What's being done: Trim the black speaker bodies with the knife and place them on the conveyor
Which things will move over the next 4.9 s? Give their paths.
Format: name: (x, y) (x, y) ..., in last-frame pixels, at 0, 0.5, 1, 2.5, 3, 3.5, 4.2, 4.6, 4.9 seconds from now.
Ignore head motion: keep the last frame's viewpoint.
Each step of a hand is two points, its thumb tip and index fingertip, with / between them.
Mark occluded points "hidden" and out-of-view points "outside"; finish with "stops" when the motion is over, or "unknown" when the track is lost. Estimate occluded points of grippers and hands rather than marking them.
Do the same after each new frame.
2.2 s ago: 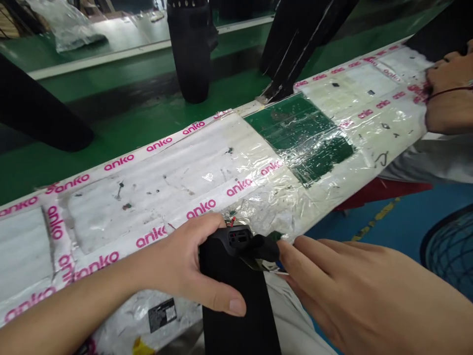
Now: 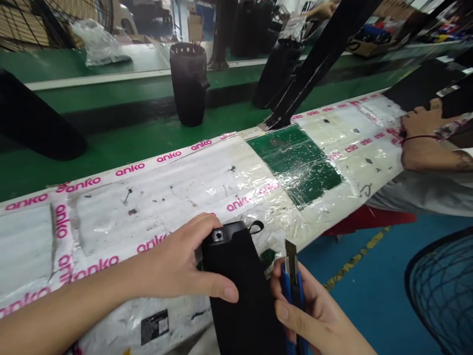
black speaker body with strap: (242, 291) (213, 293) (217, 280) (225, 287) (221, 294) (240, 291) (216, 291) (206, 302) (207, 296)
blue utility knife: (294, 294) (265, 276) (256, 273) (258, 266) (270, 272) (284, 280) (267, 282) (257, 283) (248, 282)
left hand: (243, 297)/(226, 247) (222, 317)/(209, 258) (230, 310)/(211, 256) (239, 303)/(214, 261) (237, 278)/(210, 254) (235, 314)/(226, 244) (238, 295)/(204, 244) (225, 334)/(202, 271) (222, 329)/(202, 267)
right hand: (278, 285)/(269, 277) (274, 279)/(254, 260) (276, 276)/(250, 257) (257, 303)/(251, 270) unknown

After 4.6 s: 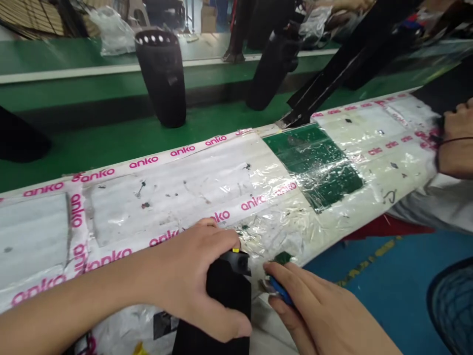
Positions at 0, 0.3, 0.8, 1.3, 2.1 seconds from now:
blue utility knife: (278, 288) (269, 286) (266, 285) (265, 278) (266, 283)
left hand: (248, 340)/(221, 271) (244, 335)/(219, 267) (235, 336)/(219, 265) (239, 316)/(224, 271) (239, 329)/(222, 270)
right hand: (280, 288)/(260, 267) (278, 290)/(258, 271) (296, 294)/(267, 283) (278, 278)/(268, 289) (282, 286)/(267, 290)

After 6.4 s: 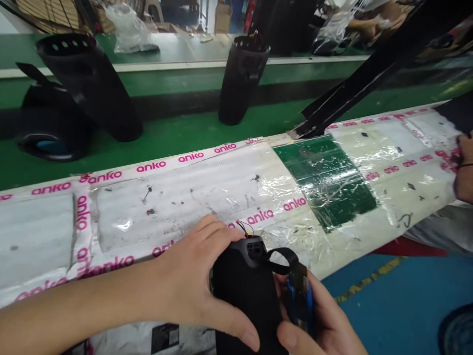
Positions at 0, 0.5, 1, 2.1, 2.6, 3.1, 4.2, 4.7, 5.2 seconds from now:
black speaker body with strap: (248, 298) (266, 309) (219, 317) (231, 292) (226, 309) (254, 320) (233, 309) (236, 302) (236, 301)
blue utility knife: hidden (316, 301) (285, 316) (261, 285) (283, 299) (313, 317) hidden hidden (264, 302)
left hand: (269, 351)/(246, 248) outside/(234, 263) (236, 336)/(226, 270) (256, 337)/(229, 274) (236, 320)/(218, 270) (248, 318)/(251, 253) (239, 335)/(258, 263) (237, 333)/(255, 265) (237, 335)/(250, 271)

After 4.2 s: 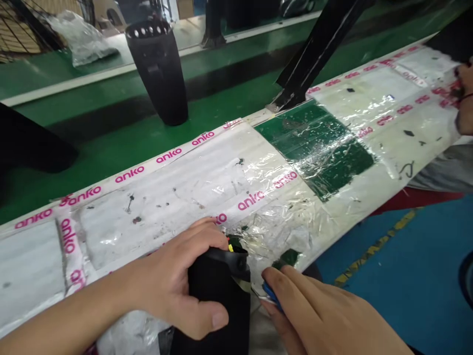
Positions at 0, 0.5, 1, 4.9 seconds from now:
black speaker body with strap: (218, 304) (222, 296) (222, 295) (231, 305)
left hand: (230, 329)/(240, 252) (228, 328)/(238, 254) (227, 330)/(234, 261) outside/(227, 235)

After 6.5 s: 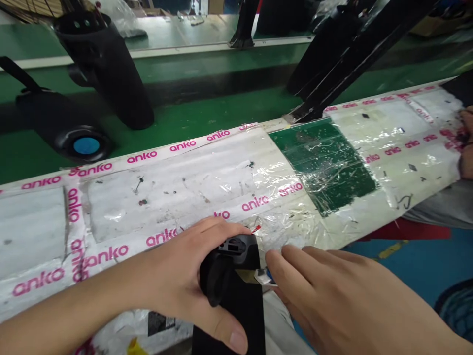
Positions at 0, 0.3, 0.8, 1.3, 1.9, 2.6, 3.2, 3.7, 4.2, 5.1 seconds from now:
black speaker body with strap: (235, 298) (236, 296) (235, 293) (236, 290) (241, 316) (244, 323) (269, 313) (223, 312) (239, 298) (245, 283)
blue utility knife: (265, 277) (268, 275) (266, 276) (263, 276) (280, 290) (310, 314) (328, 318) (288, 295) (305, 294) (279, 267)
left hand: (239, 354)/(258, 243) outside/(258, 243) (240, 354)/(258, 245) outside/(259, 247) (256, 353)/(259, 244) (270, 354)/(248, 226) (268, 331)/(248, 246) (256, 307)/(210, 257) (247, 324)/(246, 254) (260, 317)/(252, 255)
right hand: (311, 293)/(281, 286) (309, 290)/(280, 283) (310, 293)/(272, 274) (308, 292)/(276, 283) (308, 282)/(278, 274) (277, 332)/(290, 303) (301, 310)/(290, 274) (267, 288)/(255, 268) (294, 293)/(275, 268) (314, 277)/(282, 266)

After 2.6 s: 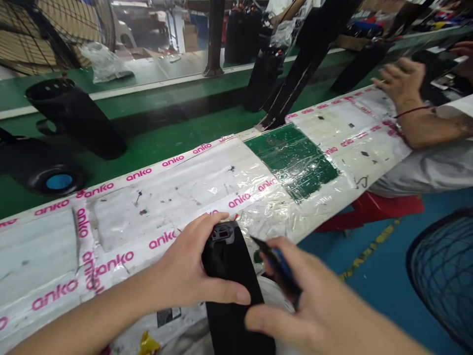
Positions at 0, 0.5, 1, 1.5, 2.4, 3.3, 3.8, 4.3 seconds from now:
black speaker body with strap: (233, 288) (254, 281) (217, 283) (228, 270) (231, 258) (234, 273) (259, 280) (217, 283)
blue utility knife: (281, 272) (299, 277) (270, 268) (281, 263) (262, 247) (293, 265) (299, 278) (267, 270)
left hand: (252, 303)/(232, 217) (251, 290)/(235, 234) (240, 273)/(204, 246) (235, 287)/(232, 239) (242, 277)/(237, 238) (244, 277)/(232, 244) (253, 299)/(238, 244) (231, 290)/(221, 244)
right hand: (259, 291)/(267, 268) (276, 272)/(273, 254) (251, 262)/(246, 256) (273, 263)/(258, 248) (289, 250)/(263, 245) (263, 297)/(273, 265) (288, 268)/(277, 264) (261, 271)/(251, 264)

